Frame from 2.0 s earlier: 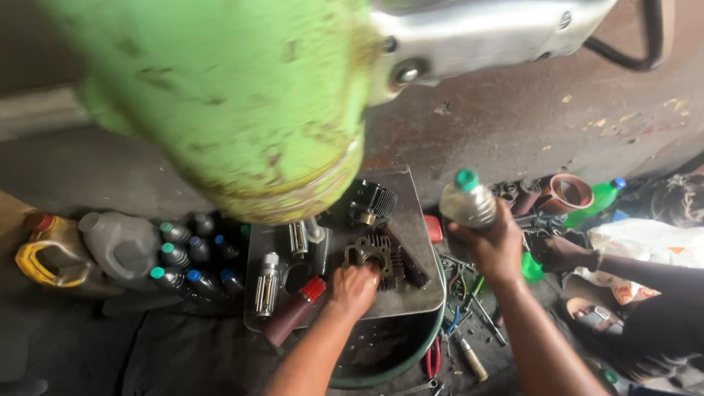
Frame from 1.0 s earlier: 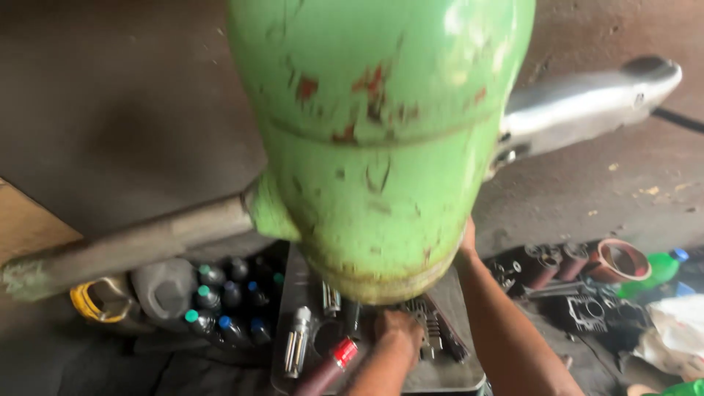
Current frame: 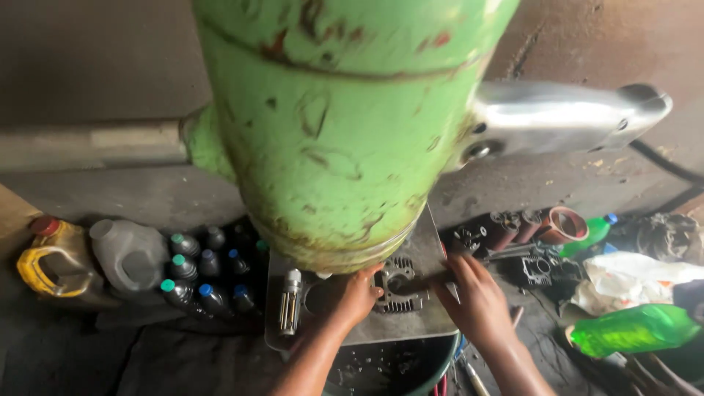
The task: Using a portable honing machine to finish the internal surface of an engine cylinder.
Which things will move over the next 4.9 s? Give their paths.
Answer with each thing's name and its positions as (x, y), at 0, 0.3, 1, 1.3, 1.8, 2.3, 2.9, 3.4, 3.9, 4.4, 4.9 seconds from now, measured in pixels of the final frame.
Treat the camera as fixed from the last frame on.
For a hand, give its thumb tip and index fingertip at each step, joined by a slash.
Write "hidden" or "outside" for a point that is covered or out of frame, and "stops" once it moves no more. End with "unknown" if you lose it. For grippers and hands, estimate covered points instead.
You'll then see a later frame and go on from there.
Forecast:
grey finned engine cylinder: (397, 286) (388, 297) (384, 296) (390, 293) (391, 289) (399, 282) stops
dark brown rod: (422, 283) (400, 283) (393, 273) hidden hidden hidden hidden (414, 273) (427, 254) stops
steel honing head: (290, 304) (290, 304) (290, 304) (290, 304) (290, 304) (290, 304) (290, 304) (290, 304) (290, 304) (288, 279) (295, 277)
left hand: (383, 291)/(381, 265) (388, 294)/(388, 262) (402, 288)/(389, 262) (408, 287)/(397, 269) (409, 324)/(399, 299) (398, 371)/(394, 358) (381, 351)/(379, 349) (360, 321)/(340, 299) (320, 285)/(315, 277) (305, 290)/(278, 277) (288, 288)/(284, 279)
right hand: (437, 286)/(444, 259) (405, 277)/(401, 261) (415, 243)/(406, 216) (377, 233)/(376, 217) (382, 253)/(372, 191) (392, 246)/(395, 219) (424, 395)/(411, 344) (434, 313)/(431, 268) (518, 347)/(519, 344) (419, 327)/(410, 303) (424, 324)/(411, 296)

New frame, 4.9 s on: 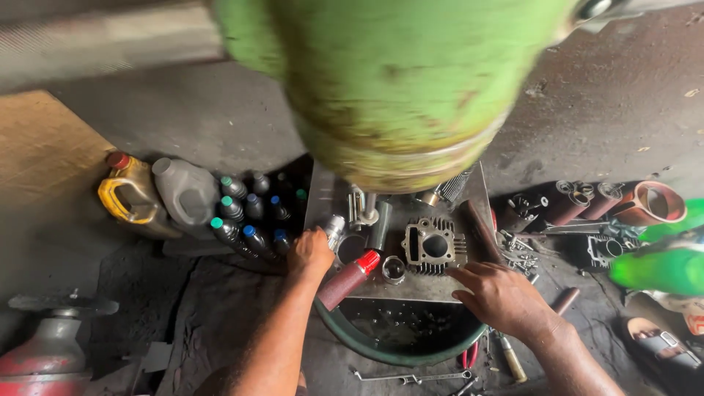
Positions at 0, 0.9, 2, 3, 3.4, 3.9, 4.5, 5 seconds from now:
green portable honing machine: (401, 72) (401, 72) (401, 72) (401, 72) (401, 72) (401, 72) (401, 72) (561, 55)
grey finned engine cylinder: (433, 246) (433, 246) (433, 246) (414, 256) (411, 256) (417, 257) (434, 250) (434, 250)
steel honing head: (355, 207) (356, 187) (442, 232) (410, 242) (404, 242) hidden hidden (434, 247)
left hand: (323, 247)/(319, 238) (368, 201)/(346, 184) (433, 251)/(423, 226) (425, 265)/(415, 232) (424, 266)/(421, 234) (430, 266)/(424, 228) (368, 211)/(371, 202) (492, 186)/(462, 128)
right hand: (456, 297)/(446, 268) (462, 299)/(453, 265) (492, 292)/(486, 258) (414, 246)/(417, 223) (414, 235)/(427, 241) (416, 247)/(426, 229) (456, 249)/(453, 236) (497, 239)/(500, 215)

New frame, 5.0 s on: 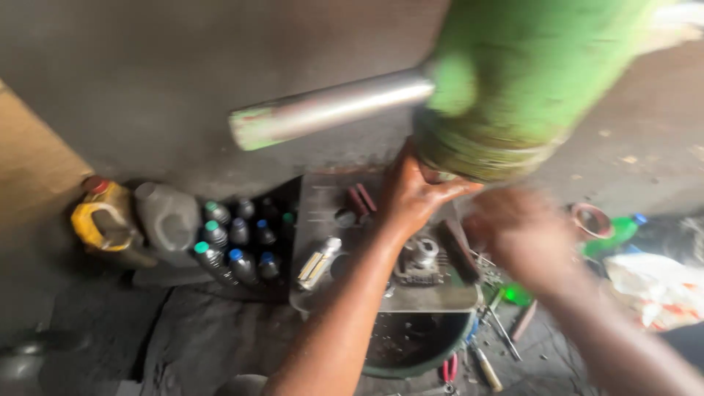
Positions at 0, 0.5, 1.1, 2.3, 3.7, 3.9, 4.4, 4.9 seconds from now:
green portable honing machine: (517, 77) (476, 101) (449, 116) (479, 114) (486, 124) (483, 128) (478, 123) (489, 108)
steel honing head: (425, 252) (425, 252) hidden (429, 236) stops
left hand: (474, 183)/(445, 135) (459, 193)/(448, 161) (449, 183)/(430, 169) (376, 103)/(376, 103) (375, 133)/(374, 130) (378, 137)/(376, 135) (367, 134)/(368, 127) (377, 114)/(377, 114)
right hand: (477, 234)/(477, 213) (542, 158)/(562, 71) (533, 167)/(583, 92) (560, 119)/(562, 84) (554, 131)/(565, 117) (555, 132)/(567, 125) (565, 137)/(564, 115) (568, 120)/(571, 86)

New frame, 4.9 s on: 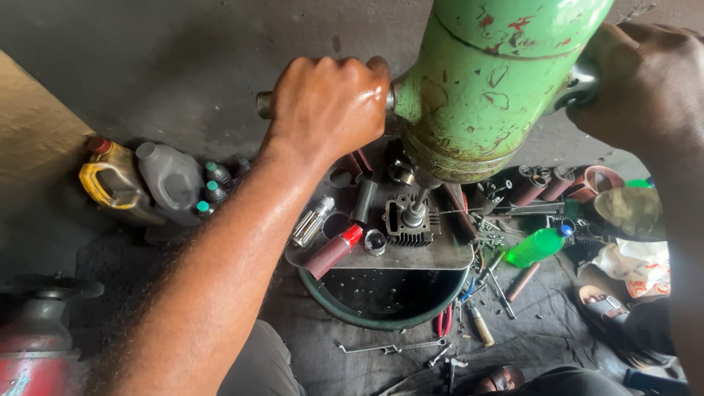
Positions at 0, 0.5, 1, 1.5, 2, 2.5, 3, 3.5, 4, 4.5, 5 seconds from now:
green portable honing machine: (489, 77) (487, 66) (489, 61) (488, 72) (481, 77) (479, 82) (474, 90) (473, 99) (487, 80) (493, 68) (497, 56)
left hand: (362, 83)/(362, 83) (363, 68)/(362, 64) (361, 52)/(359, 51) (348, 67)/(348, 72) (353, 76)/(352, 81) (359, 97)/(357, 95) (364, 110)/(362, 109) (365, 115)/(363, 115) (367, 91)/(367, 93) (363, 71)/(363, 68) (369, 62)/(366, 50)
right hand: (576, 91)/(581, 52) (581, 82)/(584, 30) (579, 83)/(586, 41) (560, 80)/(552, 43) (553, 81)/(551, 48) (582, 82)/(570, 64) (568, 114)/(558, 81) (565, 112)/(555, 83) (582, 93)/(580, 58) (593, 82)/(602, 40) (603, 67)/(611, 24)

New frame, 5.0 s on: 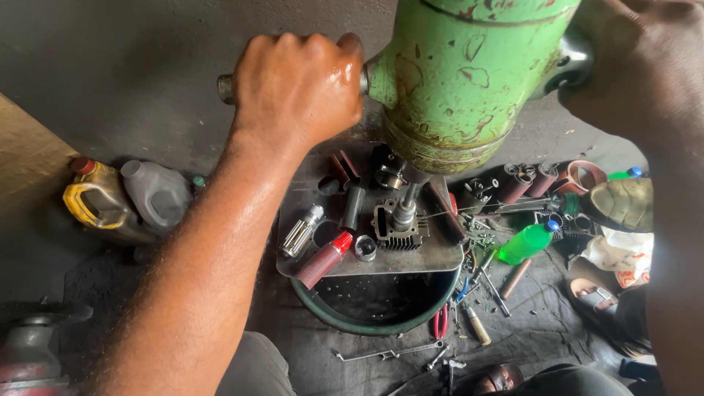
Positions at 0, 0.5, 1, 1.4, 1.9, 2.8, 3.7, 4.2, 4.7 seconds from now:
green portable honing machine: (468, 66) (478, 63) (475, 75) (472, 85) (474, 96) (472, 92) (480, 70) (475, 76) (472, 83)
left hand: (343, 75)/(339, 65) (333, 58)/(338, 56) (338, 81)/(340, 83) (340, 93)/(341, 96) (347, 108)/(348, 102) (343, 99)/(343, 101) (346, 65)/(344, 64) (337, 67)/(340, 70) (337, 85)/(340, 84)
right hand: (571, 72)/(576, 31) (564, 84)/(566, 31) (561, 89)/(566, 43) (558, 97)/(561, 59) (550, 108)/(553, 73) (549, 95)/(551, 62) (568, 79)/(564, 36) (557, 87)/(560, 47) (540, 88)/(543, 50)

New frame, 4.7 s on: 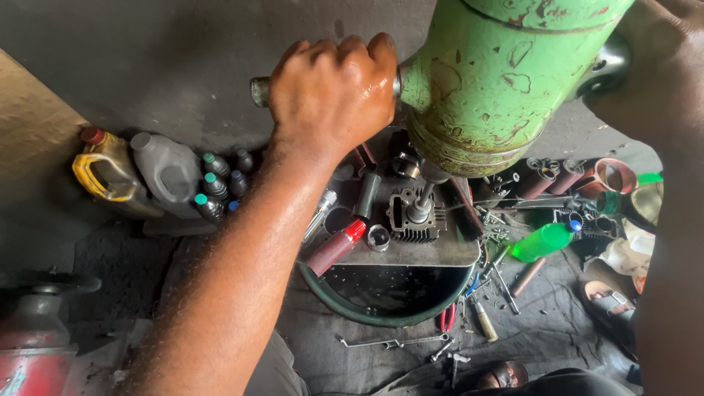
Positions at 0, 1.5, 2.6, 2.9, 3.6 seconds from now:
green portable honing machine: (506, 68) (493, 84) (510, 54) (505, 62) (504, 75)
left hand: (362, 65)/(365, 63) (363, 86)/(363, 82) (363, 38)/(367, 31) (362, 49)/(365, 44) (364, 73)/(366, 70)
right hand: (577, 78)/(586, 35) (593, 92)/(604, 67) (611, 74)/(620, 31) (602, 84)/(619, 44) (591, 98)/(602, 55)

